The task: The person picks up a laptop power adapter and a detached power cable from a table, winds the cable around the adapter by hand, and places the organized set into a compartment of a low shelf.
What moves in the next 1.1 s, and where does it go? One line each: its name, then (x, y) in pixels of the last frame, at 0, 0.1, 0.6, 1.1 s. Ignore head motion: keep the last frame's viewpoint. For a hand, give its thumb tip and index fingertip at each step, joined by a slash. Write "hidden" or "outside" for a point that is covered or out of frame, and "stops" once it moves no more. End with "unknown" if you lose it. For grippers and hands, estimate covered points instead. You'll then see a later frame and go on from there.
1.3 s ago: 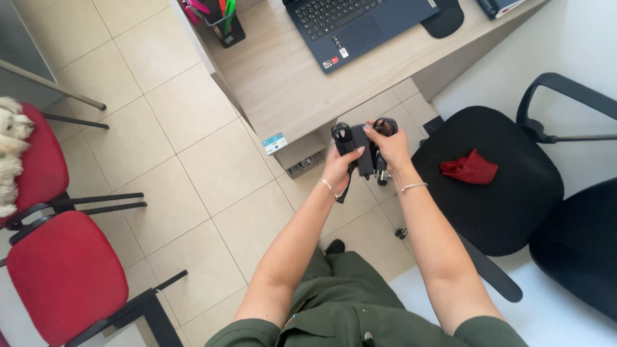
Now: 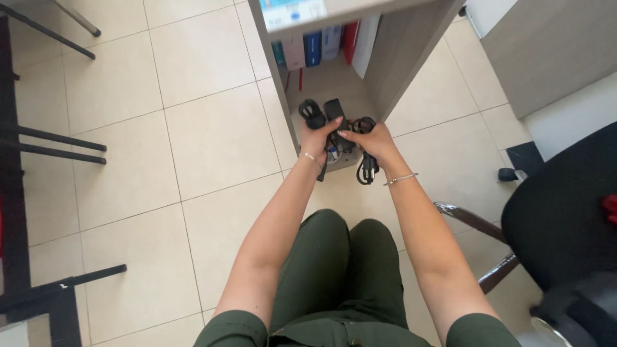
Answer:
black power adapter with coiled cables: (339, 130) (339, 131) (326, 125) (331, 125)
left hand: (339, 119)/(320, 116) (340, 116)/(317, 113) (317, 118)/(299, 114) (323, 127)/(302, 119)
right hand: (342, 132)/(352, 133) (340, 139)/(353, 136) (332, 124)/(343, 128) (340, 123)/(351, 120)

